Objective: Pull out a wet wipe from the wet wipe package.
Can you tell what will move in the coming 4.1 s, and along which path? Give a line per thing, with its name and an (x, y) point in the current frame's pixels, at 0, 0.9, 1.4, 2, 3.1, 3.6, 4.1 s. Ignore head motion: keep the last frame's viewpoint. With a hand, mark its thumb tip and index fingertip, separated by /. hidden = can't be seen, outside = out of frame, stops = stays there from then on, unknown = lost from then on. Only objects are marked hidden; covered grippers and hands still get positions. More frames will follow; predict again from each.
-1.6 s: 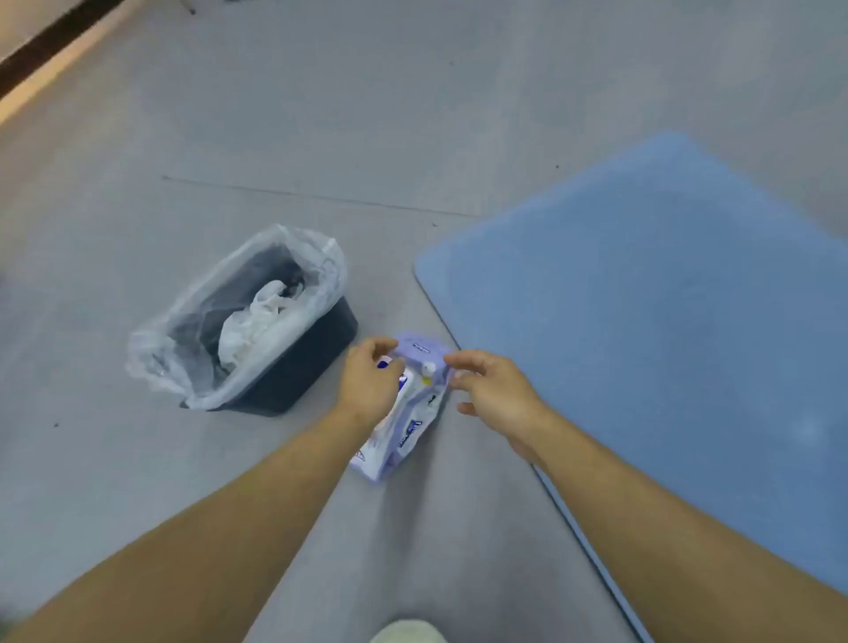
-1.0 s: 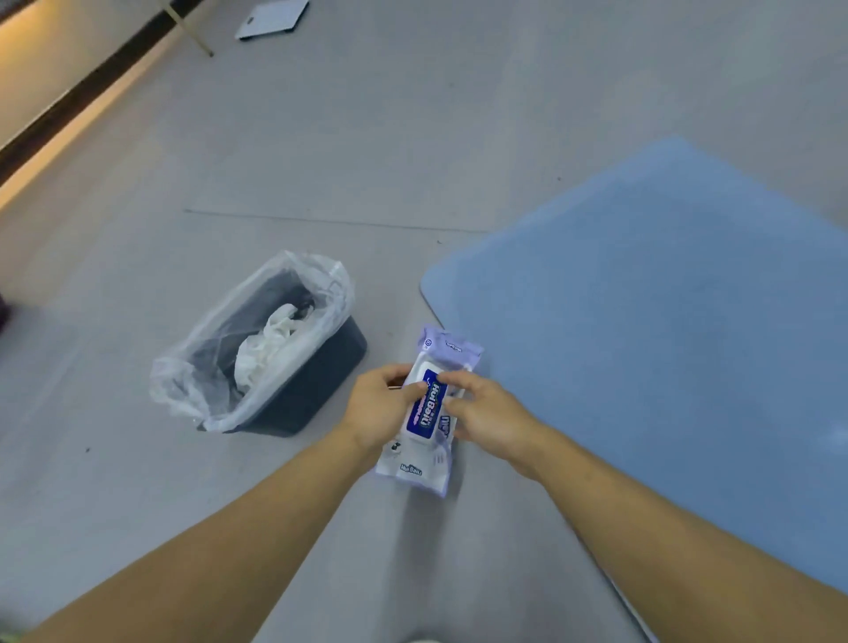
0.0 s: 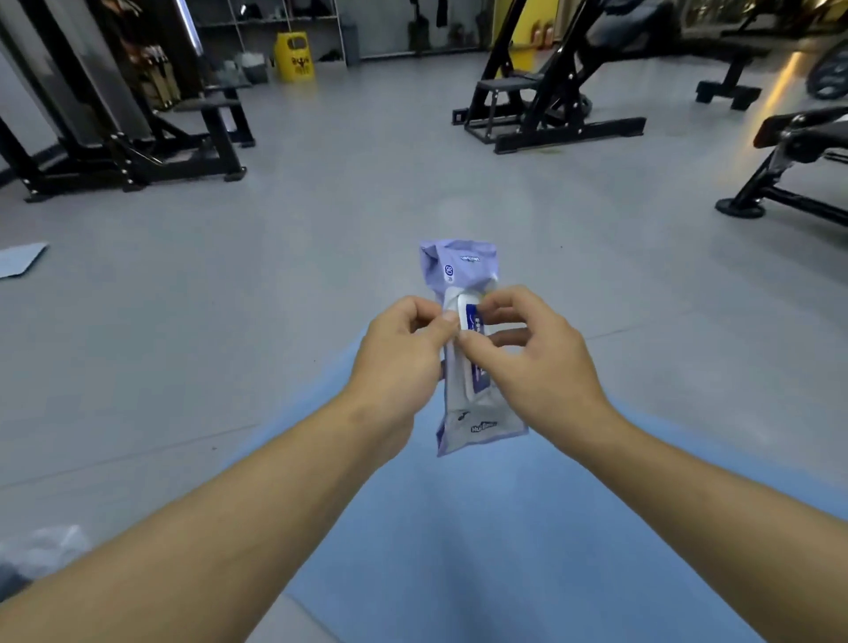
purple and white wet wipe package: (470, 349) (462, 392) (451, 394) (415, 377) (458, 384) (441, 358) (295, 394)
white wet wipe: hidden (455, 374) (455, 366) (540, 462) (513, 446) (503, 442) (384, 457)
left hand: (445, 319)/(453, 333) (425, 337)/(435, 350) (415, 341)/(425, 354) (382, 337)/(391, 346) (463, 368)/(444, 342) (427, 347)/(414, 323) (294, 372)/(286, 355)
right hand: (461, 331)/(473, 316) (496, 372)/(481, 350) (473, 342)/(474, 348) (487, 365)/(499, 356) (463, 359)/(468, 357) (432, 347)/(461, 350) (308, 372)/(339, 377)

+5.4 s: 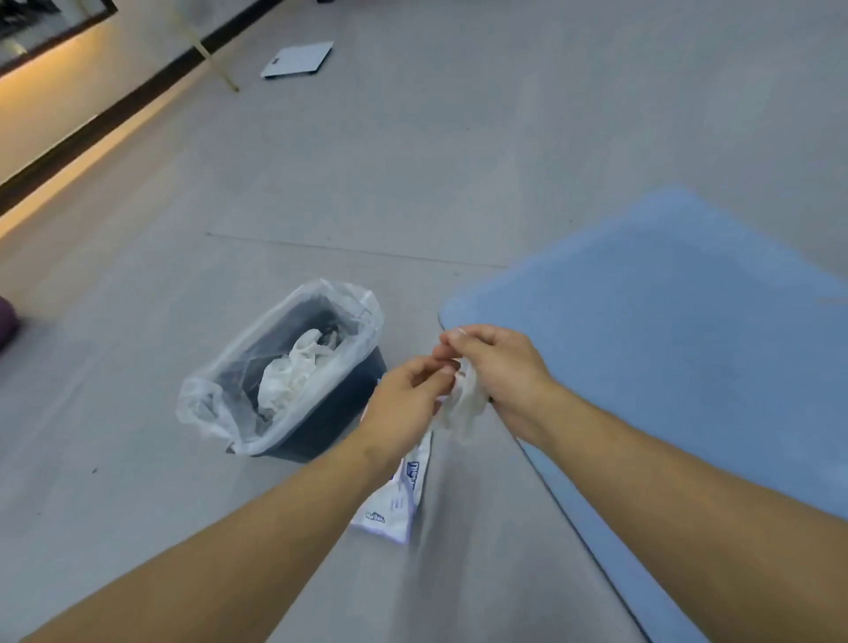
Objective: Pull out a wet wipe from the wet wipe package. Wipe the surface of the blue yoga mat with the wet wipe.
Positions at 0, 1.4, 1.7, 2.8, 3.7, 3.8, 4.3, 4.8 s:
white wet wipe: (462, 396) outside outside outside outside outside outside outside
left hand: (449, 372)/(461, 363) outside outside outside outside unknown
right hand: (452, 340)/(442, 348) outside outside outside unknown

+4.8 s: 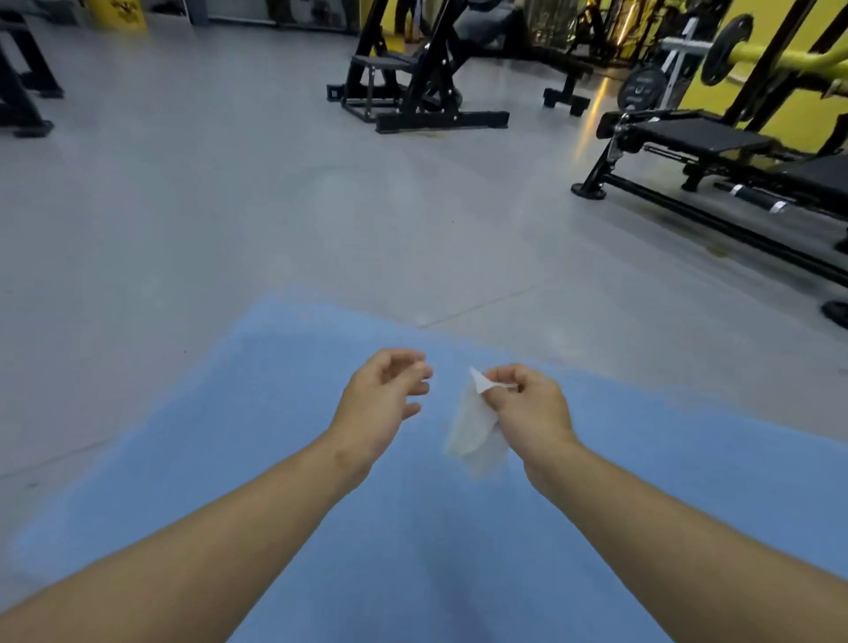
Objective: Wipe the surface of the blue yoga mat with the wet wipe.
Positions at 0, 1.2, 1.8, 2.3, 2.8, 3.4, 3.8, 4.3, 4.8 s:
white wet wipe: (477, 424) (469, 468) (482, 459) (466, 474) (452, 529) (455, 527) (452, 539) (461, 491) (442, 552)
left hand: (420, 367)/(424, 364) (374, 524)/(371, 484) (374, 524)/(368, 484) (377, 526)/(371, 477) (377, 539)/(369, 489) (381, 544)/(370, 495) (376, 548)/(369, 498) stops
right hand: (484, 387)/(480, 383) (425, 493)/(443, 451) (446, 492)/(464, 449) (452, 541)/(450, 493) (462, 633)/(454, 564) (454, 638)/(449, 572) outside/(433, 586) (442, 567)/(448, 508) (470, 629)/(463, 567)

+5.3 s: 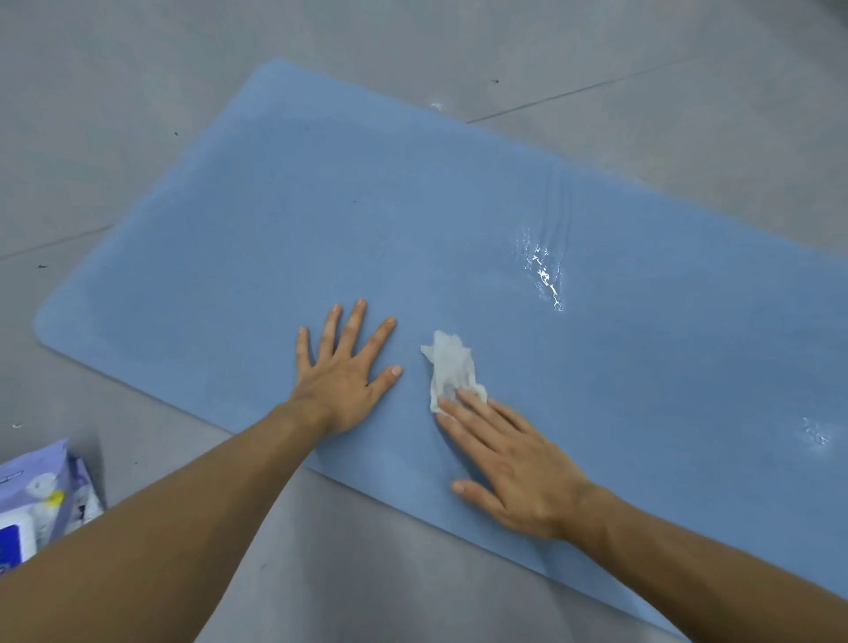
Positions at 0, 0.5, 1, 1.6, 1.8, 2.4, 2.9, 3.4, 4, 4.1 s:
white wet wipe: (452, 370) (459, 376) (465, 409) (446, 453) (509, 386) (448, 454) (505, 395) (579, 374) (472, 454) (519, 406)
left hand: (397, 364)/(389, 315) (397, 364)/(390, 316) (397, 363)/(389, 316) (395, 368)/(388, 319) (395, 371)/(387, 321) (394, 373)/(387, 324) (393, 375)/(386, 325) stops
right hand: (452, 472)/(446, 408) (456, 440)/(444, 387) (447, 482)/(445, 413) (437, 522)/(432, 446) (503, 417)/(511, 361) (455, 526)/(449, 452) (500, 460)/(503, 393) (574, 415)/(581, 361) (493, 513)/(481, 448) (528, 450)/(522, 398)

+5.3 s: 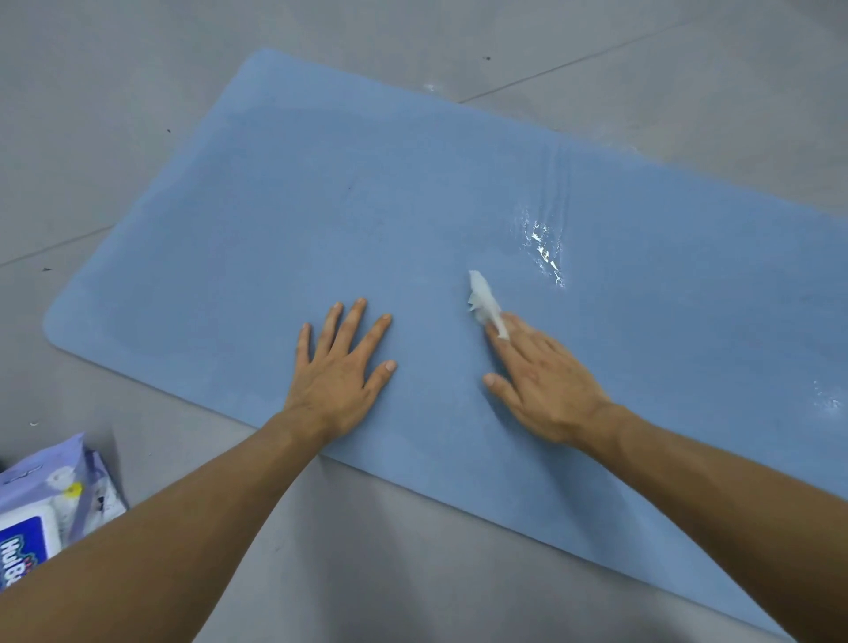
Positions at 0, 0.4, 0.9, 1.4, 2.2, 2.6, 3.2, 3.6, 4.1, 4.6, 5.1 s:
white wet wipe: (485, 304) (442, 344) (471, 319) (421, 412) (447, 410) (450, 415) (461, 490) (460, 506) (464, 374) (457, 354) (511, 253)
blue yoga mat: (523, 325) (523, 325) (523, 325) (523, 325) (523, 325) (529, 332) (507, 378) (497, 376) stops
left hand: (389, 359)/(383, 311) (388, 357)/(383, 308) (384, 355)/(383, 309) (380, 407)/(393, 365) (380, 482)/(402, 422) (354, 450)/(406, 421) (365, 537)/(419, 501) (380, 589)/(415, 520) (405, 388)/(410, 347) (424, 294)/(422, 253) (414, 279)/(410, 236)
right hand: (489, 374)/(493, 327) (469, 397)/(461, 349) (455, 396)/(453, 347) (440, 506)/(430, 443) (470, 500)/(466, 465) (476, 492)/(467, 469) (501, 568)/(491, 564) (477, 610)/(481, 564) (494, 393)/(493, 357) (466, 415)/(468, 349) (489, 308)/(503, 259)

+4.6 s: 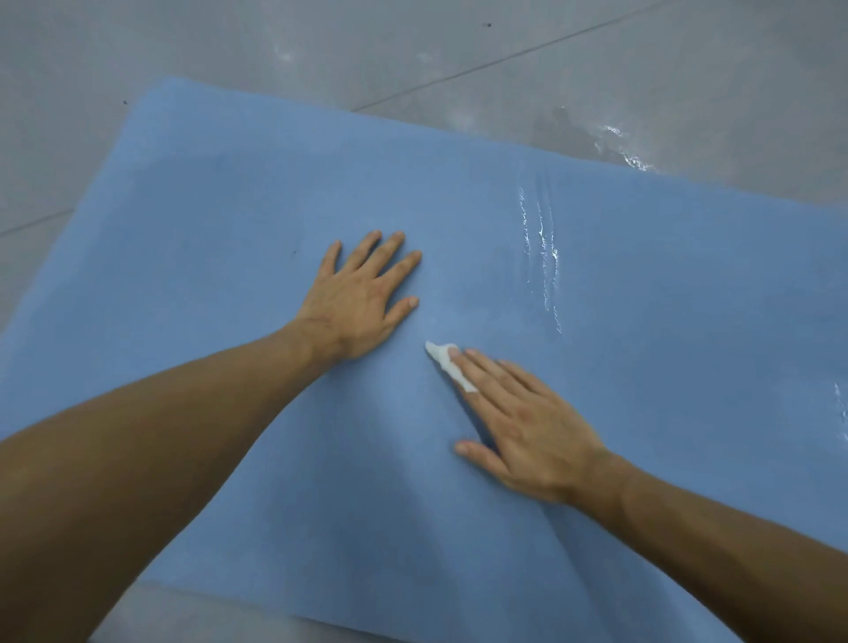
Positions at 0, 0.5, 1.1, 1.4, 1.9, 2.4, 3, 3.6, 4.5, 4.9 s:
white wet wipe: (450, 365) (512, 250) (521, 178) (433, 273) (450, 173) (497, 192) (451, 254) (451, 191) (455, 268) (488, 155)
left hand: (414, 295)/(412, 249) (403, 278)/(398, 228) (395, 272)/(396, 228) (391, 269)/(397, 228) (381, 264)/(381, 224) stops
right hand: (460, 433)/(463, 358) (487, 312)/(502, 256) (512, 211)/(529, 175) (443, 342)/(428, 288) (450, 215)/(452, 169) (509, 229)/(513, 195) (487, 318)/(464, 275) (462, 257)/(451, 214) (486, 325)/(470, 283) (488, 178)/(493, 157)

